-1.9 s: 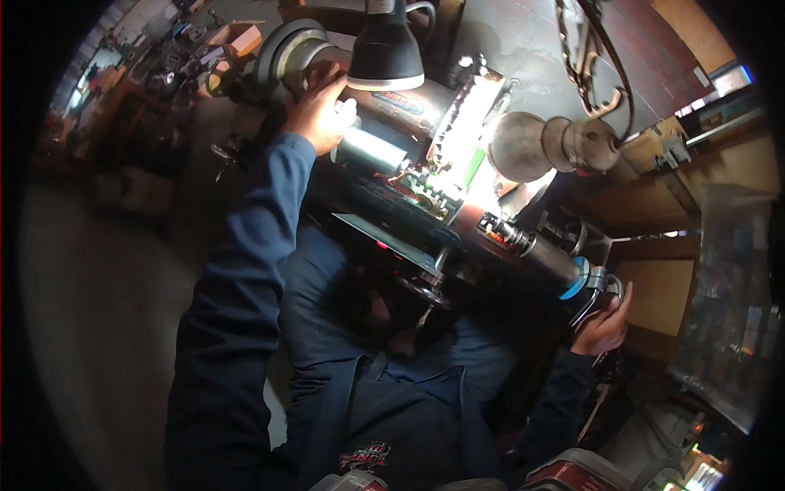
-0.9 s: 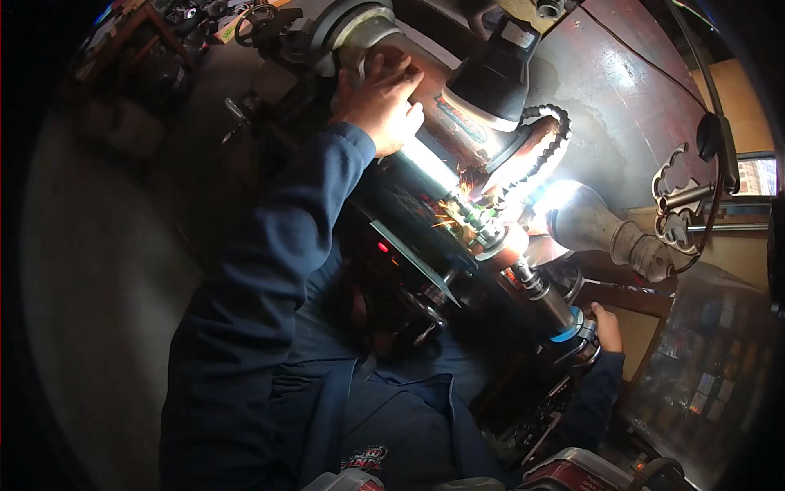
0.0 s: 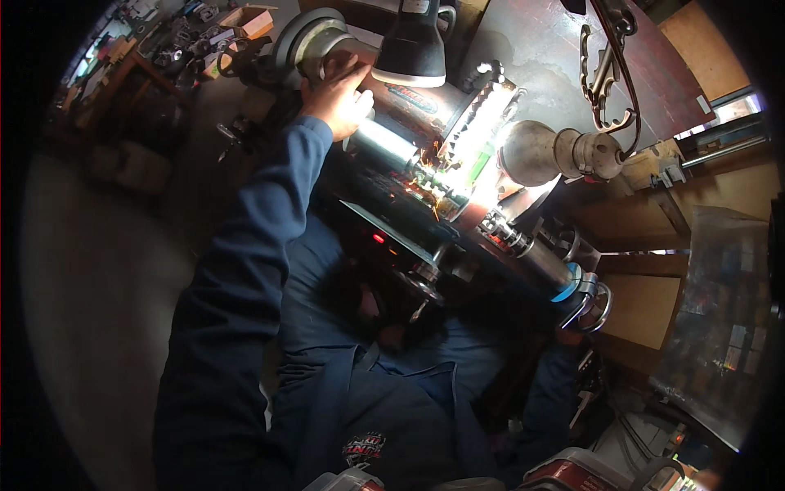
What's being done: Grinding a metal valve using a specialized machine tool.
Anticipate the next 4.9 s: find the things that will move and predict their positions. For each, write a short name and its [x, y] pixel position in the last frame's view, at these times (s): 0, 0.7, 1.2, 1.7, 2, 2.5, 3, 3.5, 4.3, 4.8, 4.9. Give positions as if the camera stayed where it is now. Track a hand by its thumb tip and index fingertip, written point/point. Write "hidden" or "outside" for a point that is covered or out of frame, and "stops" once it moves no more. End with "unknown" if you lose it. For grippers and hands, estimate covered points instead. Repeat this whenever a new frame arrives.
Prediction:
right hand: [573, 298]/[595, 280] [582, 328]/[606, 318] [593, 274]/[587, 283] [611, 282]/[615, 279] [599, 320]/[615, 312] [571, 320]/[591, 321] [581, 326]/[602, 320] [601, 282]/[601, 273] [600, 266]/[596, 267] [607, 299]/[612, 291] [603, 309]/[611, 301]

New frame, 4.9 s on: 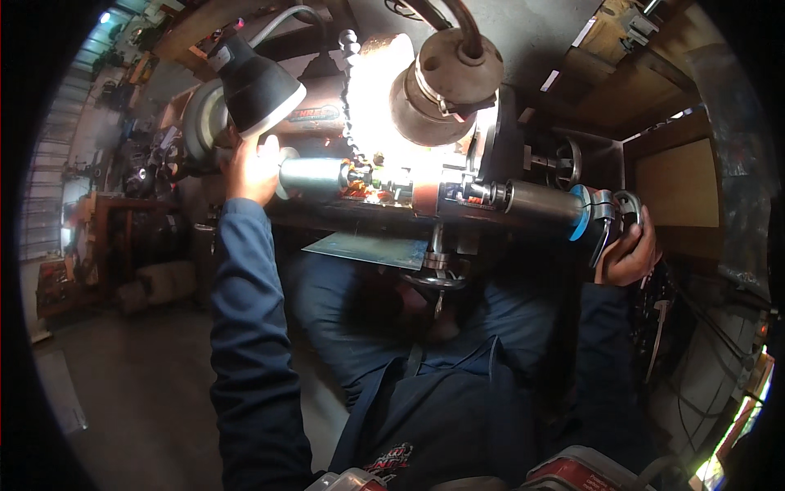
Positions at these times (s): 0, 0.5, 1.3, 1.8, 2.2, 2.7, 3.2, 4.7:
chrome spindle handwheel: [627, 222] [627, 218] [625, 225] [624, 227] [626, 224] [624, 204] [625, 219] [627, 224]
right hand: [637, 222]/[642, 208] [639, 195]/[637, 181] [621, 255]/[643, 237] [613, 253]/[634, 244] [609, 249]/[628, 238] [629, 158]/[644, 160] [640, 205]/[643, 193] [637, 235]/[644, 215]

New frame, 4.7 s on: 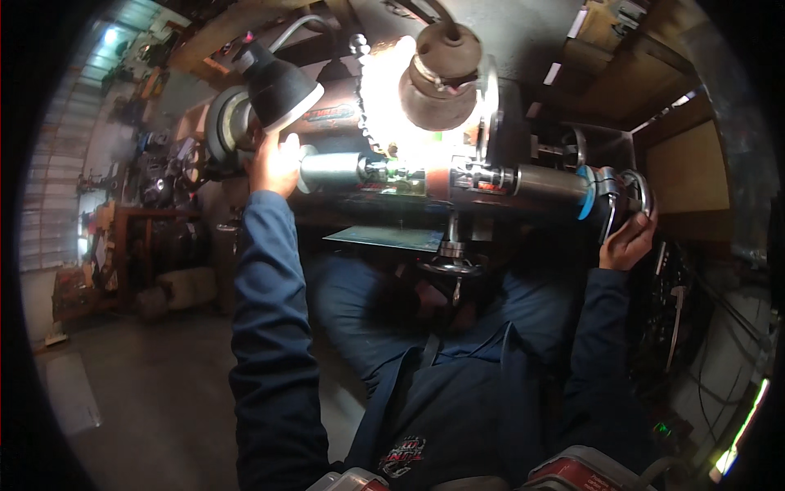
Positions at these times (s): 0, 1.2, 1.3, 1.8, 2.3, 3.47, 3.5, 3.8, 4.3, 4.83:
chrome spindle handwheel: [634, 203] [631, 205] [632, 204] [631, 195] [632, 204] [622, 184] [623, 184] [629, 196] [634, 198] [634, 187]
left hand: [291, 138]/[278, 119] [291, 140]/[277, 123] [292, 140]/[277, 124] [288, 144]/[274, 123] [290, 141]/[277, 132] [267, 153]/[253, 137] [259, 164]/[245, 147] [452, 295]/[432, 268] [458, 273]/[437, 238] [429, 278]/[436, 253]
right hand: [644, 212]/[651, 193] [633, 230]/[648, 216] [634, 229]/[650, 216] [639, 174]/[635, 168] [635, 230]/[649, 214] [639, 137]/[643, 142] [646, 142]/[647, 143] [623, 222]/[639, 205] [642, 200]/[651, 182] [633, 160]/[636, 158]

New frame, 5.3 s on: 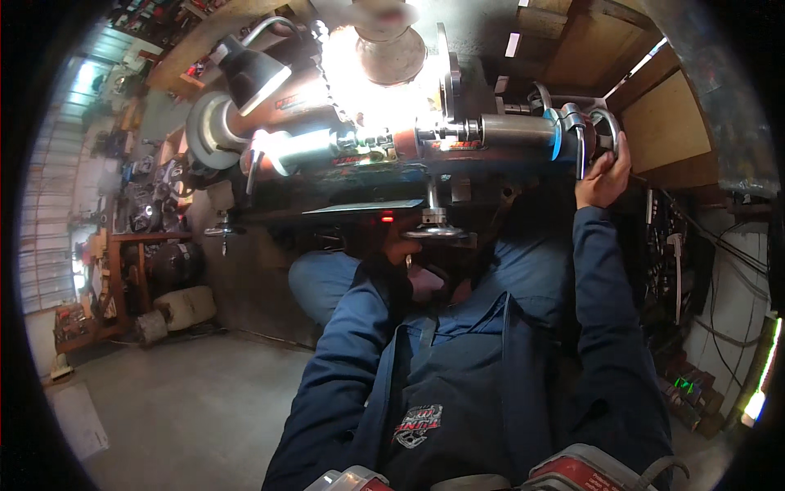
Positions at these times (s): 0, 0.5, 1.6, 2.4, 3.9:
metal shaft workpiece: [368, 142] [375, 135] [410, 128] [413, 129] [404, 142]
left hand: [417, 248]/[420, 216] [420, 239]/[423, 210] [289, 118]/[271, 106] [286, 120]/[261, 107] [278, 125]/[255, 107]
right hand: [607, 148]/[619, 134] [609, 132]/[617, 110] [617, 132]/[608, 128] [616, 89]/[610, 84] [605, 101]/[609, 105]

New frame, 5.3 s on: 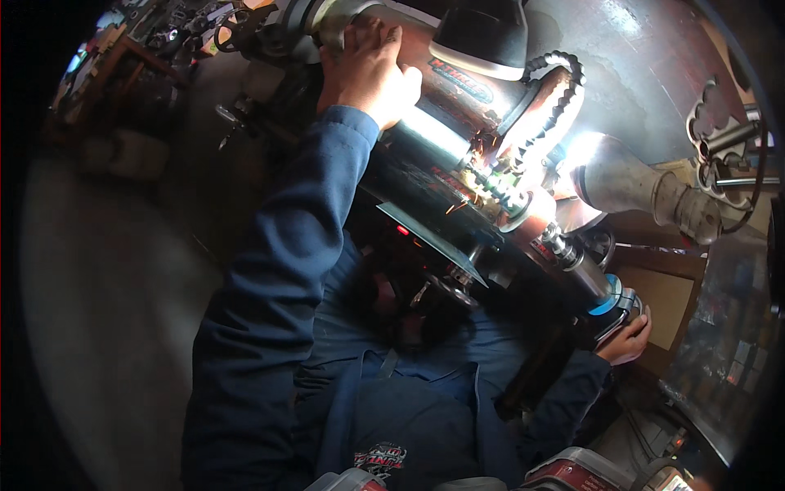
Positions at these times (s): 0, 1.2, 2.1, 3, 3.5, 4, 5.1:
chrome spindle handwheel: [626, 319] [625, 301] [624, 305] [624, 316] [623, 309] [625, 313] [609, 275]
metal shaft workpiece: [497, 188] [462, 176] [461, 178] [464, 177] [457, 176] [463, 180] [492, 189]
left hand: [402, 65]/[390, 21] [383, 67]/[383, 35] [382, 66]/[382, 40] [383, 63]/[379, 36] [386, 67]/[382, 42] [380, 64]/[377, 37] [388, 31]/[390, 5]
right hand: [644, 313]/[645, 306] [641, 294]/[640, 288] [643, 292]/[641, 287] [625, 333]/[634, 320] [642, 297]/[641, 290] [634, 322]/[640, 312] [625, 266]/[621, 272]

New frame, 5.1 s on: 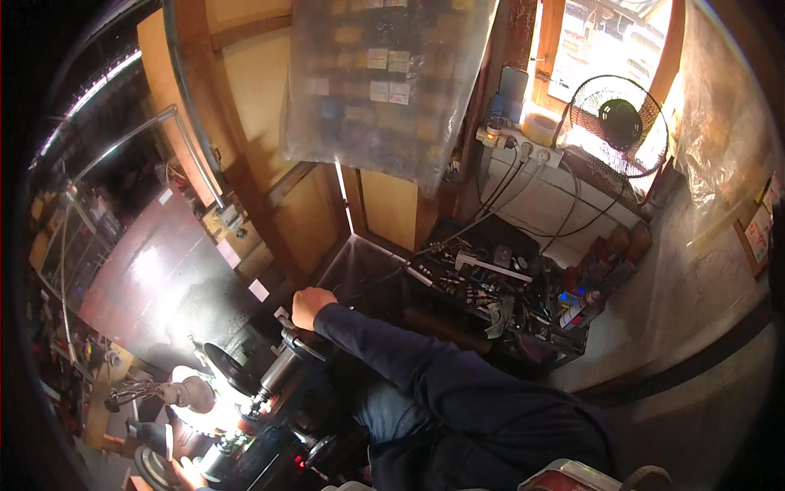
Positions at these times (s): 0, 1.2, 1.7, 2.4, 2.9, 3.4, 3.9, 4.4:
chrome spindle handwheel: [304, 322] [298, 325] [307, 324] [320, 307] [326, 309] [327, 312] [325, 307] [322, 314]
left hand: [173, 448]/[157, 439] [135, 380]/[118, 362] [156, 390]/[140, 375] [192, 454]/[171, 444] [191, 457]/[171, 450] [191, 459]/[171, 451] [186, 462]/[177, 457] [193, 463]/[175, 452]
right hand: [291, 311]/[304, 306] [292, 309]/[295, 307] [301, 311]/[300, 302] [310, 296]/[306, 290] [334, 309]/[330, 293] [344, 322]/[338, 298] [303, 294]/[306, 291] [331, 314]/[324, 297]

